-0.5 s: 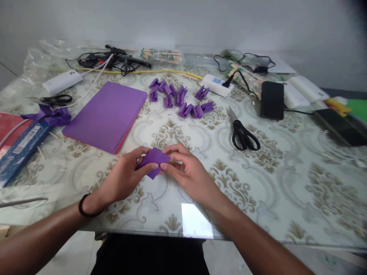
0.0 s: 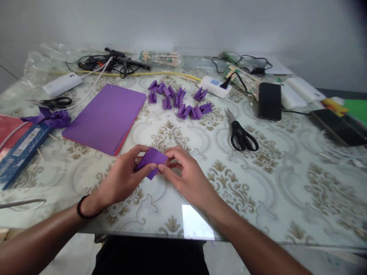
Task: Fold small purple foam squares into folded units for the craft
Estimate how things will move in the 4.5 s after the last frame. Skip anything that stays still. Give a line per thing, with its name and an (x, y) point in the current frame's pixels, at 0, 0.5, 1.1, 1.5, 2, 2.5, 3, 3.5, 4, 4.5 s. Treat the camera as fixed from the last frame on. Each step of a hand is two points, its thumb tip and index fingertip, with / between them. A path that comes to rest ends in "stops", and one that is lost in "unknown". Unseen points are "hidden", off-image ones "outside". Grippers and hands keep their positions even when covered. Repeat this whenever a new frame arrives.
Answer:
purple foam square: (153, 161) (153, 163) (153, 162) (155, 165) (154, 166) (156, 171) (151, 160) (152, 160) (152, 160) (154, 163)
left hand: (156, 164)/(154, 155) (158, 164)/(154, 163) (156, 162)/(156, 163) (158, 164)/(161, 166) (156, 164)/(160, 167) (158, 169)/(155, 180) (152, 158)/(152, 166) (153, 158)/(153, 164) (155, 162)/(154, 166) (155, 163)/(156, 165)
right hand: (159, 164)/(161, 164) (156, 163)/(165, 171) (161, 162)/(168, 167) (159, 162)/(164, 167) (159, 163)/(162, 167) (160, 164)/(166, 172) (154, 165)/(163, 172) (152, 166)/(167, 173) (152, 166)/(159, 170) (158, 164)/(161, 168)

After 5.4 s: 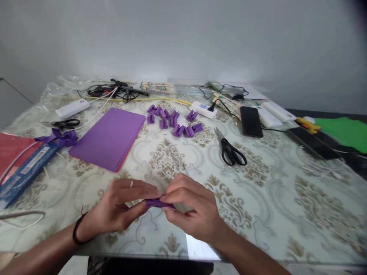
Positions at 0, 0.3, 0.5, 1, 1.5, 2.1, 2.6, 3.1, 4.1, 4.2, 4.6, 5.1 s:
purple foam square: (159, 203) (155, 197) (156, 193) (152, 185) (154, 190) (158, 182) stops
left hand: (152, 202)/(167, 196) (151, 191)/(161, 188) (155, 187)/(155, 194) (153, 181)/(150, 188) (150, 186)/(159, 182) (152, 189)/(155, 190) (147, 195)/(161, 187) (140, 195)/(158, 187) (138, 198)/(162, 188) (138, 198)/(161, 188) (139, 198)/(160, 189) (140, 200)/(159, 189)
right hand: (163, 200)/(160, 208) (161, 191)/(166, 196) (162, 186)/(172, 196) (158, 184)/(163, 189) (168, 183)/(163, 188) (167, 178)/(164, 186) (175, 195)/(161, 191) (172, 194)/(159, 189) (174, 193)/(158, 189) (175, 195)/(160, 190) (181, 194)/(166, 191) (176, 194)/(165, 190)

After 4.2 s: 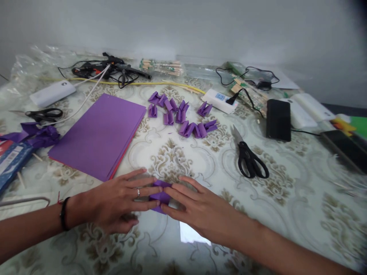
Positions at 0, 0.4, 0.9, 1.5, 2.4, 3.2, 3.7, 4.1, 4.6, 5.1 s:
left hand: (134, 214)/(162, 205) (135, 214)/(160, 205) (137, 216)/(160, 205) (142, 228)/(157, 207) (132, 219)/(153, 211) (142, 215)/(156, 199) (137, 221)/(155, 210) (140, 218)/(158, 211) (141, 217)/(159, 211) (135, 218)/(153, 213)
right hand: (179, 212)/(160, 206) (185, 212)/(167, 207) (180, 212)/(167, 206) (164, 199)/(161, 195) (162, 202)/(160, 194) (160, 205)/(153, 199) (163, 209)/(154, 204) (176, 210)/(163, 208) (179, 211)/(162, 208) (188, 211)/(171, 210)

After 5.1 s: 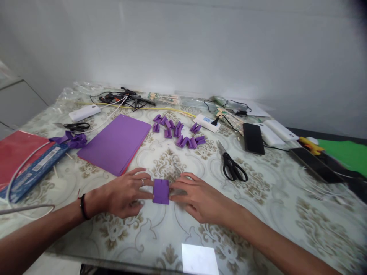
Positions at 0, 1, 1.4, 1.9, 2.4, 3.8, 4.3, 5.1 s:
purple foam square: (161, 192) (162, 191) (162, 192) (157, 205) (160, 185) (167, 191) (165, 188) (166, 186)
left hand: (141, 205)/(155, 202) (152, 199)/(159, 199) (153, 193)/(161, 179) (154, 196)/(162, 180) (159, 179)/(157, 163) (158, 200)/(162, 194) (158, 195)/(151, 199) (159, 195)/(155, 192)
right hand: (183, 203)/(170, 203) (167, 195)/(166, 190) (166, 193)/(162, 174) (163, 194)/(157, 186) (162, 206)/(157, 185) (171, 196)/(168, 194) (168, 196)/(170, 197) (171, 193)/(178, 199)

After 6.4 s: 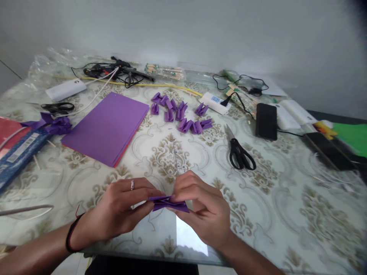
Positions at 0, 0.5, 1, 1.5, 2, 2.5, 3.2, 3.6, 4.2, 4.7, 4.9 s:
purple foam square: (167, 203) (167, 211) (165, 216) (163, 214) (158, 219) (156, 220) (156, 221) (158, 212) (164, 219) (156, 208) (156, 209)
left hand: (157, 200)/(171, 199) (158, 208)/(172, 204) (152, 206)/(167, 207) (151, 210)/(164, 211) (158, 223)/(171, 217) (158, 223)/(165, 221) (155, 226)/(172, 213) (158, 214)/(168, 209) (163, 267)/(172, 200) (157, 198)/(132, 218) (158, 201)/(132, 222)
right hand: (167, 202)/(168, 206) (166, 208)/(166, 210) (170, 208)/(167, 213) (171, 210)/(171, 212) (171, 209)/(167, 216) (171, 213)/(166, 217) (173, 214)/(169, 213) (172, 207)/(172, 217) (177, 204)/(179, 217) (174, 201)/(171, 212) (174, 201)/(171, 209)

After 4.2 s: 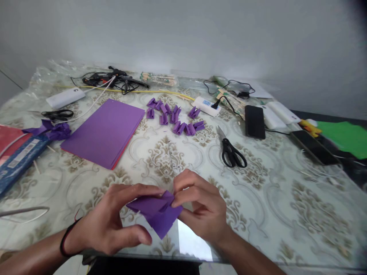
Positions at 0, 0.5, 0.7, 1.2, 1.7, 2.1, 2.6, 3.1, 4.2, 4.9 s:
purple foam square: (158, 212) (151, 203) (151, 204) (153, 202) (160, 203) (159, 209) (159, 213) (158, 187) (157, 181) (155, 185)
left hand: (156, 251)/(165, 194) (152, 193)/(128, 213) (152, 195)/(128, 216) (148, 195)/(129, 219) (146, 218)/(155, 200) (150, 209)/(156, 205) (152, 213)/(160, 210) (156, 191)/(153, 205) (156, 189)/(152, 199) (154, 192)/(150, 209)
right hand: (171, 199)/(171, 209) (168, 197)/(165, 206) (169, 197)/(164, 202) (161, 201)/(162, 206) (171, 197)/(171, 205) (168, 203)/(166, 210) (161, 211)/(156, 199) (159, 192)/(162, 202) (160, 186)/(162, 191) (164, 192)/(168, 194)

